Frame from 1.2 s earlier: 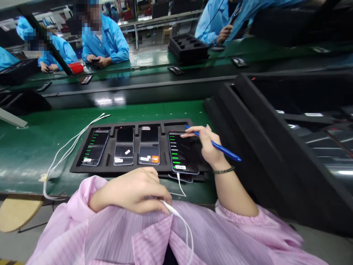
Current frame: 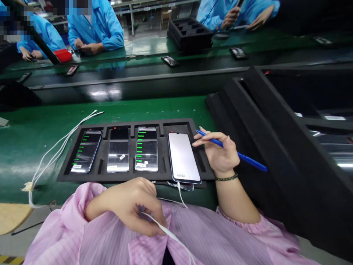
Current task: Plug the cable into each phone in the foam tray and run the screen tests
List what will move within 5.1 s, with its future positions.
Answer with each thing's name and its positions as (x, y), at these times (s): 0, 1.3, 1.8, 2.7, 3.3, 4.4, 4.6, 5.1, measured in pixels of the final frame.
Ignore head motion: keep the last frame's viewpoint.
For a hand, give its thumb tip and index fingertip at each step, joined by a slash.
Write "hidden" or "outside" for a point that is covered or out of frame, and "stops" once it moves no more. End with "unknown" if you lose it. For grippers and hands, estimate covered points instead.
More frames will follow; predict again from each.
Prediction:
blue pen: (234, 152) (234, 165) (228, 166) (256, 187) (257, 186) (227, 170) (232, 171) (223, 173)
white earphone cable: (168, 233) (171, 239) (171, 236) (172, 238) (172, 238) (175, 239) (176, 239) (179, 235)
left hand: (167, 233)/(162, 234) (170, 241)/(162, 239) (171, 242)/(163, 239) (174, 248)/(170, 243) (173, 248)/(169, 243) (175, 255)/(170, 243) (175, 258)/(172, 244) (173, 250)/(174, 235)
right hand: (225, 138)/(203, 139) (207, 153)/(190, 158) (204, 151)/(188, 155) (205, 176)/(214, 185) (205, 175)/(217, 185) (196, 153)/(184, 158) (204, 150)/(188, 154) (199, 157)/(183, 157)

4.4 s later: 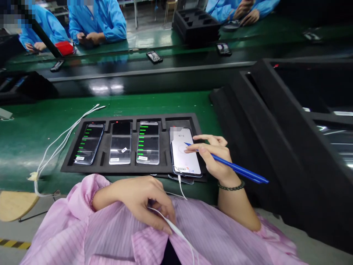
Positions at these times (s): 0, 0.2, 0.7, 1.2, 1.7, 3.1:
blue pen: (229, 164) (234, 165) (225, 167) (228, 166) (214, 174) (208, 189)
white earphone cable: (175, 228) (176, 229) (176, 232) (170, 239) (173, 235) (177, 234)
left hand: (175, 241)/(170, 230) (175, 243)/(172, 231) (174, 236)/(174, 223) (184, 214)/(178, 208) (185, 177)/(170, 178) (178, 175)/(171, 179)
right hand: (199, 147)/(186, 152) (207, 144)/(191, 148) (201, 151)/(185, 152) (207, 148)/(188, 146) (187, 159)/(176, 159) (192, 170)/(192, 165)

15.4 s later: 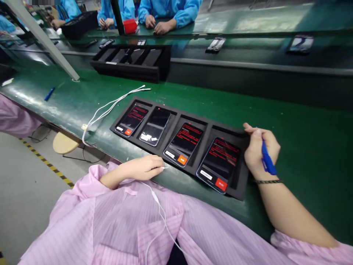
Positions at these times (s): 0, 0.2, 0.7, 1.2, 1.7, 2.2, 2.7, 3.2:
blue pen: (266, 156) (262, 142) (253, 142) (246, 142) (247, 143) (253, 147) (262, 150) (269, 154)
white earphone cable: (155, 197) (155, 196) (164, 198) (167, 199) (168, 196) (167, 207) (167, 213) (181, 204)
left hand: (163, 168)/(162, 173) (173, 162)/(168, 167) (197, 172)/(185, 174) (196, 164)/(191, 174) (199, 168)/(196, 170) (170, 207)/(177, 217) (180, 220)/(180, 221) (177, 199)/(190, 210)
right hand: (257, 130)/(243, 132) (255, 119)/(243, 123) (250, 121)/(238, 124) (238, 122)/(229, 129) (238, 123)/(228, 130) (248, 125)/(236, 130) (258, 126)/(241, 131) (265, 128)/(244, 132)

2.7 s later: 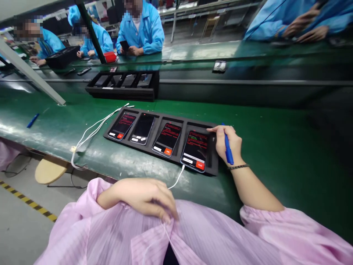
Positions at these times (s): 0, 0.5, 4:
blue pen: (227, 146) (233, 148) (114, 115)
white earphone cable: (163, 219) (173, 205) hidden
left hand: (174, 221)/(176, 224) (168, 201)/(180, 209) (43, 141)/(45, 139)
right hand: (219, 128)/(210, 133) (224, 129)/(213, 133) (98, 116)/(99, 114)

